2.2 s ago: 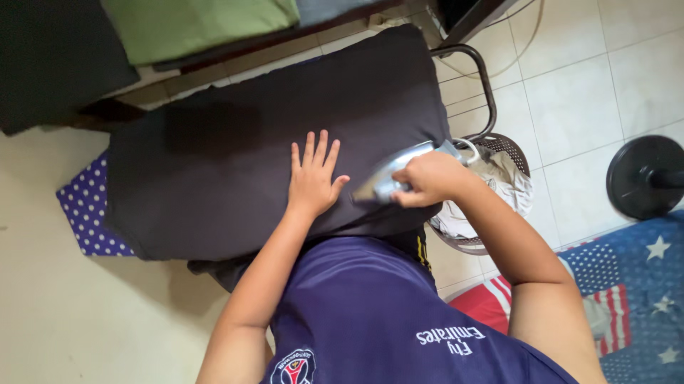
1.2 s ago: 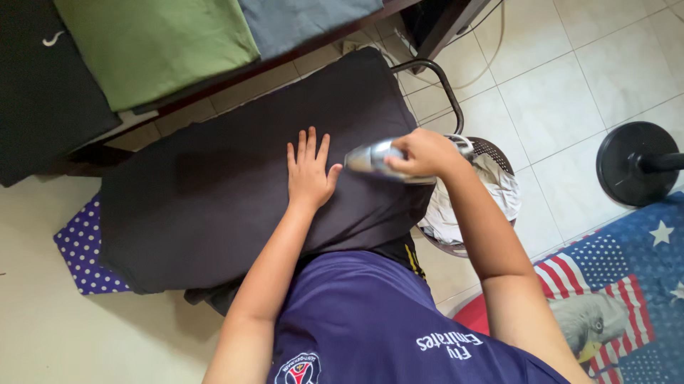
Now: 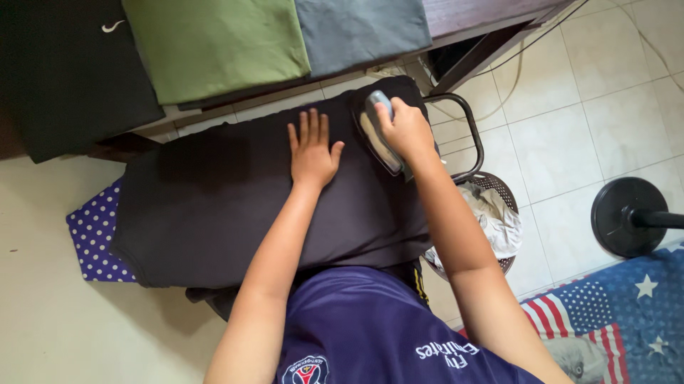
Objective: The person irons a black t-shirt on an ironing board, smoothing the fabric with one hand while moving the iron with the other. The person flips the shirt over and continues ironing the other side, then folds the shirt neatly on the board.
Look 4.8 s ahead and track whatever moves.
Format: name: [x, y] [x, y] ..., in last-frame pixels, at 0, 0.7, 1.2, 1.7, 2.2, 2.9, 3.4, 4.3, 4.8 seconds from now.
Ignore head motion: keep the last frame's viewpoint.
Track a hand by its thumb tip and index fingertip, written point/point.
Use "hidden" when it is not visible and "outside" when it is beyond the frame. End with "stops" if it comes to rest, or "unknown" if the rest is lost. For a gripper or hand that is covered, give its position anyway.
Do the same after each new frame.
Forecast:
blue and silver clothes iron: [382, 133] [402, 138] [410, 125] [403, 118] [433, 123] [476, 106] [466, 126] stops
left hand: [341, 143]/[322, 115] [349, 151]/[333, 115] [378, 143]/[358, 107] [379, 144]/[360, 109] [381, 143]/[362, 108] [377, 142]/[358, 109] stops
right hand: [374, 109]/[387, 117] [398, 112]/[407, 117] [409, 93]/[416, 106] [401, 79]/[409, 92] [441, 83]/[443, 96] [495, 119]/[494, 121] [478, 136]/[472, 147] [481, 137]/[471, 155] [483, 137]/[470, 154]

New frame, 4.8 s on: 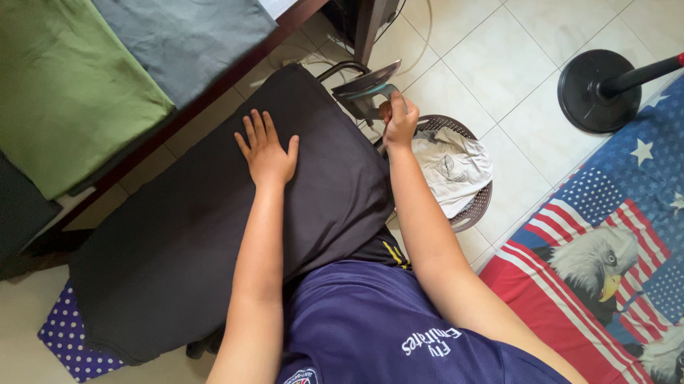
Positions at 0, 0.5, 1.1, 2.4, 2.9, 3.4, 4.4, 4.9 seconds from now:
black t-shirt: [233, 224] [233, 224] [233, 224] [242, 204] [234, 205] [236, 203] [233, 229] [250, 233]
left hand: [295, 136]/[262, 112] [297, 135]/[264, 111] [287, 146]/[248, 124] [65, 230]/[82, 245] [57, 228]/[68, 239] [72, 221]/[71, 229] [87, 314]/[84, 311] [91, 292]/[98, 300]
right hand: [397, 92]/[393, 112] [437, 101]/[430, 79] [287, 132]/[288, 95] [297, 56]/[294, 51] [293, 50]/[296, 44] [283, 54]/[287, 52] [333, 98]/[342, 80] [336, 115]/[331, 106]

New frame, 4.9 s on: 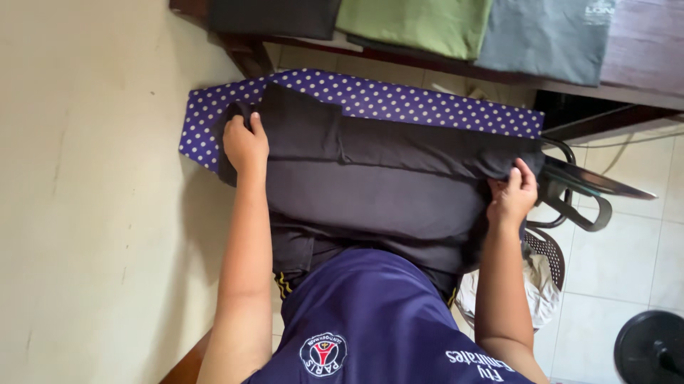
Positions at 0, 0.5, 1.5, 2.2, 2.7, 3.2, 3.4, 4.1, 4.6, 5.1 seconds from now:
black t-shirt: [372, 183] [370, 188] [366, 187] [362, 171] [364, 173] [364, 168] [369, 163] [359, 173] [351, 181] [352, 180]
left hand: [253, 113]/[245, 122] [238, 117]/[236, 130] [236, 111]/[221, 112] [216, 75]/[210, 82] [229, 78]/[225, 92] [231, 74]/[218, 77] [238, 98]/[229, 89] [216, 111]/[235, 107] [234, 122]/[231, 109] [237, 125]/[228, 105]
right hand: [516, 169]/[518, 160] [513, 193]/[527, 183] [490, 149]/[500, 143] [514, 111]/[514, 129] [505, 114]/[510, 130] [510, 109]/[517, 112] [419, 108]/[429, 104] [291, 189]/[288, 183] [265, 225]/[244, 207] [243, 208]/[240, 203]

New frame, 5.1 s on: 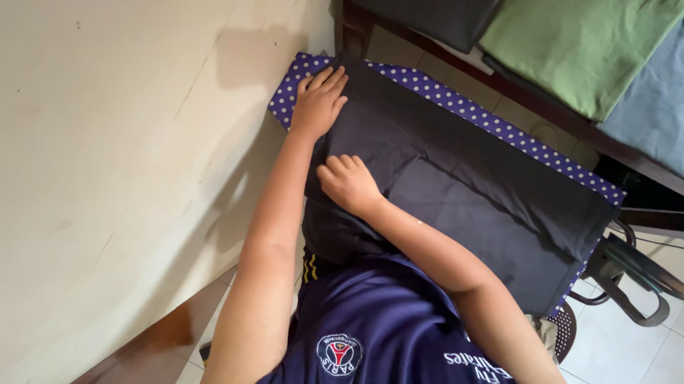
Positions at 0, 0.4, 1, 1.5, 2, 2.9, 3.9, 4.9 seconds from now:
black t-shirt: [444, 197] [444, 199] [443, 205] [444, 196] [443, 195] [445, 193] [430, 185] [448, 182]
left hand: [345, 98]/[345, 76] [347, 103]/[347, 80] [378, 124]/[367, 91] [345, 61]/[337, 54] [343, 57]/[337, 58] [469, 188]/[460, 180] [488, 188]/[494, 153] [484, 189]/[500, 159]
right hand: [324, 182]/[324, 176] [369, 199]/[371, 186] [416, 165]/[422, 143] [402, 170]/[422, 129] [403, 171]/[422, 131] [564, 220]/[578, 218] [590, 191]/[597, 201] [581, 192]/[599, 195]

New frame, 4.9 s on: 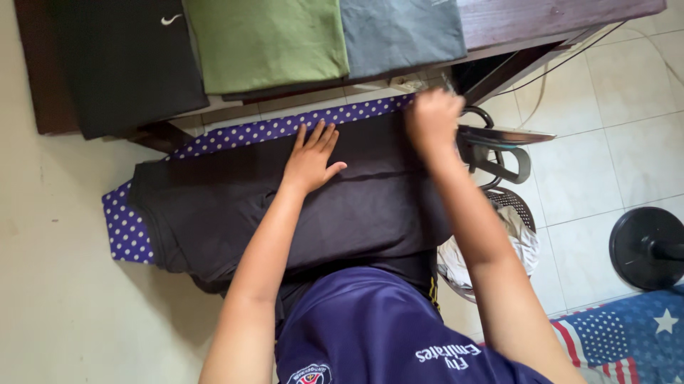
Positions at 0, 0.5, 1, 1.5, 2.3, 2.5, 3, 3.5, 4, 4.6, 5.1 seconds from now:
black t-shirt: [299, 199] [299, 199] [282, 196] [288, 202] stops
left hand: [345, 165]/[336, 132] [363, 176]/[359, 132] [367, 167]/[361, 122] [366, 161]/[360, 121] [227, 193]/[200, 174] [228, 206]/[189, 179] [139, 174]/[102, 172] [120, 163]/[121, 165] [191, 172]/[161, 158] [204, 219]/[170, 203] [192, 225]/[156, 210]
right hand: [411, 105]/[424, 98] [399, 161]/[424, 134] [385, 103]/[395, 97] [388, 110]/[397, 90] [335, 149]/[345, 114] [238, 182]/[221, 155] [206, 219]/[184, 169] [207, 219]/[184, 170] [211, 218]/[185, 171] [214, 218]/[191, 169] [255, 274]/[218, 258]

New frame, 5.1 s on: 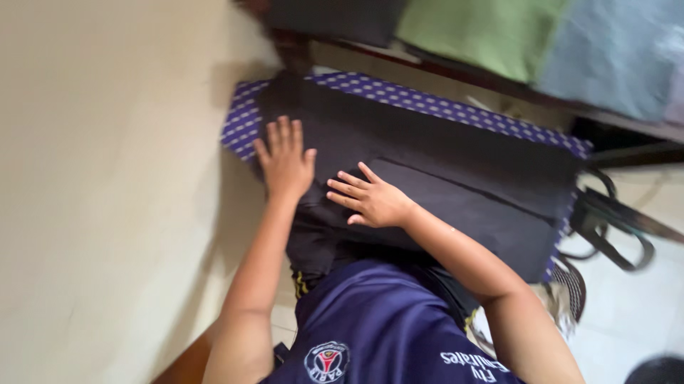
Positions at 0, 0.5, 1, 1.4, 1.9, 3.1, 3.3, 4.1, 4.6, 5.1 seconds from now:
blue and silver clothes iron: [622, 224] [622, 224] [593, 224] [633, 216] [567, 148] [326, 125] [324, 125] [325, 127] [317, 122] [324, 139]
left hand: [312, 151]/[293, 121] [450, 205]/[461, 175] [500, 248]/[528, 223] [499, 246]/[528, 221] [464, 212]/[476, 175] [291, 123]/[262, 98] stops
right hand: [346, 225]/[327, 193] [495, 214]/[516, 197] [565, 236]/[575, 241] [629, 228]/[618, 229] [583, 161]/[555, 171] [323, 105]/[337, 105] [324, 104]/[332, 102] [321, 105]/[331, 104] [313, 97]/[324, 100] [318, 117]/[336, 121]

